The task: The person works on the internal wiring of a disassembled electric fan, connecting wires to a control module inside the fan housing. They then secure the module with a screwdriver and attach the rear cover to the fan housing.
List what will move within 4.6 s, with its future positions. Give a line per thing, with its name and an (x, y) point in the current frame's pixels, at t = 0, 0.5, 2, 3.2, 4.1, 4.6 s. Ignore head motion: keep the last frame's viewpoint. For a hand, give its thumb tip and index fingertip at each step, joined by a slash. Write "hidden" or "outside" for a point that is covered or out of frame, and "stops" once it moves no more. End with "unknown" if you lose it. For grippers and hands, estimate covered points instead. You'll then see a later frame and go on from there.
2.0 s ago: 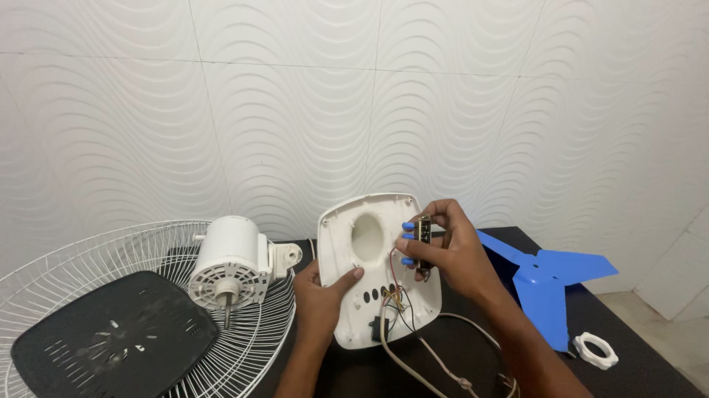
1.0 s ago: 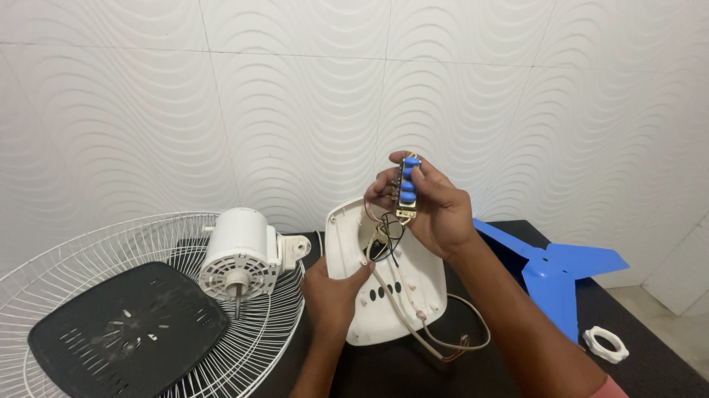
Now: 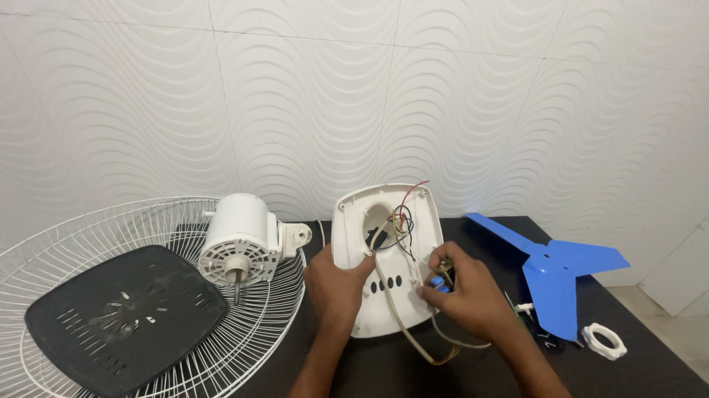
blue-button switch module with attached wires: (442, 277) (402, 249) (464, 275) (401, 299) (388, 339) (413, 328)
right hand: (420, 291)/(435, 269) (396, 263)/(393, 237) (438, 263)/(453, 266) (389, 304)/(389, 276) (373, 353)/(382, 309) (409, 342)/(403, 302)

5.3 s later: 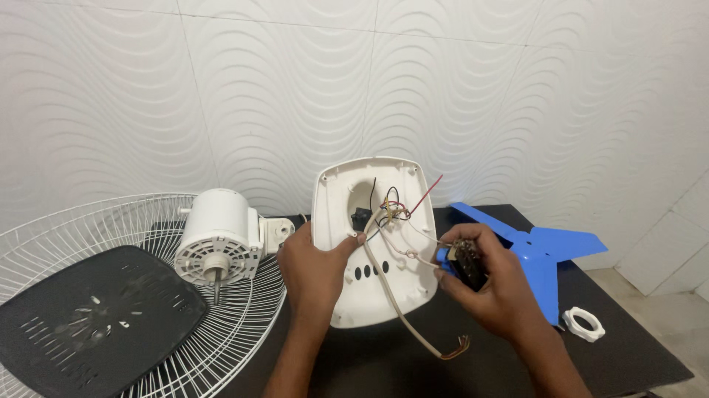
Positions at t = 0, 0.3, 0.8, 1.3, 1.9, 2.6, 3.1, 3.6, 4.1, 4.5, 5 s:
white plastic fan base housing: (373, 243) (383, 217) (402, 176) (344, 92) (316, 116) (339, 155) (341, 172) (370, 219) (414, 272) (426, 277) (391, 241)
blue-button switch module with attached wires: (462, 263) (432, 275) (387, 292) (345, 227) (298, 247) (333, 261) (339, 271) (356, 311) (365, 335) (385, 334) (386, 302)
left hand: (362, 238)/(342, 236) (373, 214)/(337, 194) (378, 178)/(352, 160) (330, 88)/(292, 75) (295, 116)/(263, 101) (323, 155)/(294, 157) (324, 167)/(297, 161) (352, 211)/(330, 200) (390, 265)/(373, 236) (402, 273)/(387, 253) (372, 232)/(356, 219)
right hand: (438, 274)/(447, 241) (413, 282)/(413, 251) (396, 318)/(399, 278) (405, 252)/(407, 251) (307, 242)/(305, 233) (419, 334)/(383, 317) (467, 199)/(458, 196) (467, 176)/(466, 162) (437, 151)/(433, 143) (409, 178)/(402, 178) (404, 223)/(402, 214)

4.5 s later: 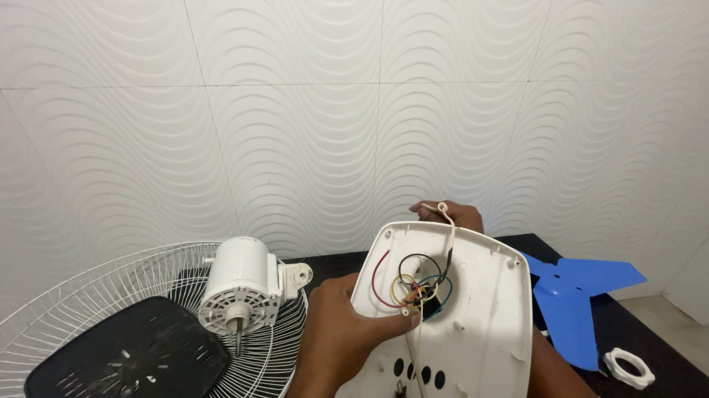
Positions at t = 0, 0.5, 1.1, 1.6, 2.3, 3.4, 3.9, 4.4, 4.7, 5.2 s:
white plastic fan base housing: (440, 326) (403, 285) (391, 266) (385, 271) (393, 276) (394, 281) (397, 286) stops
blue-button switch module with attached wires: (400, 391) (402, 352) (396, 328) (400, 317) (397, 289) (386, 347) (385, 350) stops
left hand: (414, 323)/(398, 300) (383, 278)/(367, 263) (374, 263)/(355, 257) (369, 266)/(350, 260) (374, 273)/(357, 260) (383, 268)/(370, 263) (388, 273)/(371, 274) stops
right hand: (420, 216)/(413, 217) (420, 260)/(417, 251) (400, 323)/(421, 321) (405, 322)/(398, 311) (411, 293)/(404, 270) (434, 233)/(422, 228) (424, 199)/(417, 196) (413, 178)/(399, 183) (402, 185)/(414, 187) (404, 188)/(408, 195)

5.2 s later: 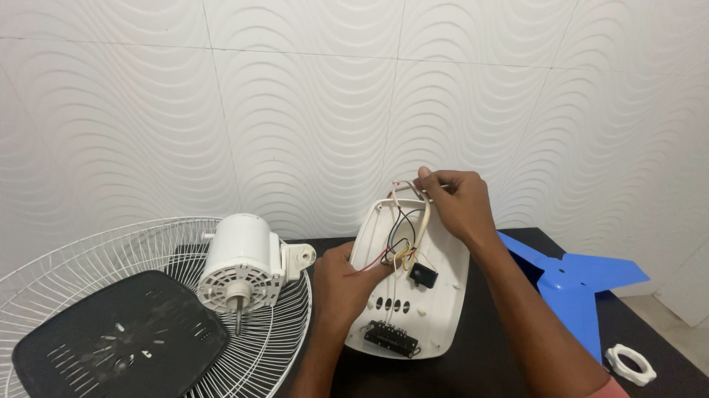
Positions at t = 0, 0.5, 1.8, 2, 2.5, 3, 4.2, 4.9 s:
blue-button switch module with attached wires: (391, 338) (391, 343) (398, 336) (403, 333) (404, 337) (398, 331) (395, 325) (393, 333)
left hand: (398, 262)/(384, 259) (397, 260)/(381, 262) (402, 271)/(377, 227) (399, 253)/(380, 240) (380, 248)/(365, 250) (383, 248)/(369, 251) (398, 257)/(379, 254) (395, 261)/(378, 256)
right hand: (418, 176)/(420, 184) (392, 209)/(390, 178) (428, 180)/(437, 157) (460, 206)/(481, 166) (452, 273)/(449, 228) (425, 256)/(433, 264) (474, 220)/(484, 207) (441, 173)/(431, 158)

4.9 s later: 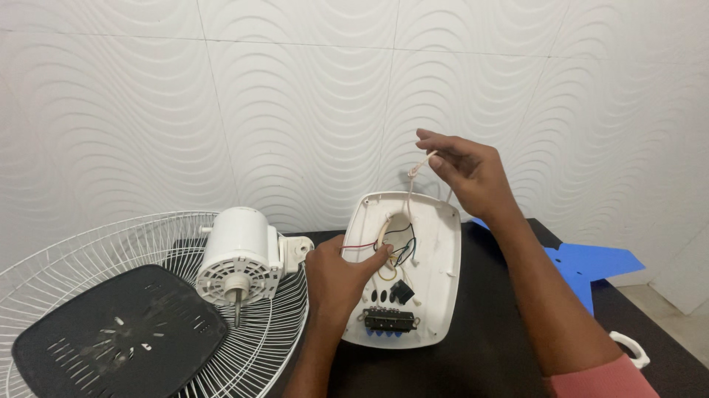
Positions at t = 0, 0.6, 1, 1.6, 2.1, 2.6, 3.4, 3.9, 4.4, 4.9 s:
white plastic fan base housing: (401, 270) (400, 268) (396, 258) (389, 252) (389, 250) (392, 252) (392, 254) (392, 253) (390, 253) (396, 257)
blue-button switch module with attached wires: (389, 321) (388, 320) (392, 311) (388, 306) (384, 309) (386, 309) (386, 309) (385, 311) (387, 288) (392, 290)
left hand: (390, 249)/(373, 245) (387, 248)/(369, 246) (380, 239)/(364, 243) (373, 235)/(357, 242) (372, 234)/(358, 241) (375, 235)/(361, 244) (372, 235)/(357, 242) (373, 234)/(359, 239) (371, 234)/(358, 239) (378, 238)/(362, 242)
right hand: (434, 160)/(424, 146) (421, 163)/(415, 166) (417, 210)/(410, 183) (420, 294)/(416, 282) (396, 299)/(414, 289) (401, 240)/(401, 224) (415, 240)/(408, 230) (389, 332)/(400, 313) (394, 302)/(385, 277) (391, 286)/(390, 275)

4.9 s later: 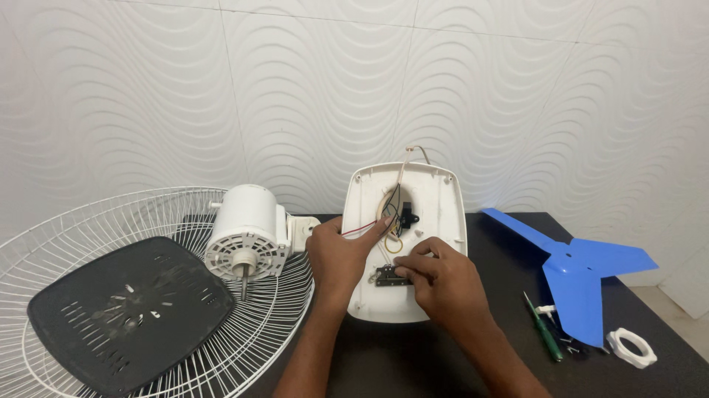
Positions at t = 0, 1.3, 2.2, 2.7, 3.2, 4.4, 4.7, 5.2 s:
blue-button switch module with attached wires: (399, 275) (400, 270) (406, 260) (406, 267) (414, 279) stops
small metal screw: hidden hidden hidden hidden hidden (556, 320) (451, 284) (439, 281)
left hand: (388, 222)/(372, 225) (386, 220)/(374, 222) (383, 232)/(364, 210) (389, 270)/(377, 236) (393, 281)/(385, 251) (392, 277)/(385, 249) (393, 276)/(385, 251) (393, 280)/(385, 258)
right hand: (399, 271)/(398, 260) (400, 263)/(415, 256) (422, 255)/(446, 225) (420, 261)/(445, 231) (465, 276)/(476, 254) (565, 331)/(568, 325) (457, 291)/(457, 284) (446, 288)/(447, 283)

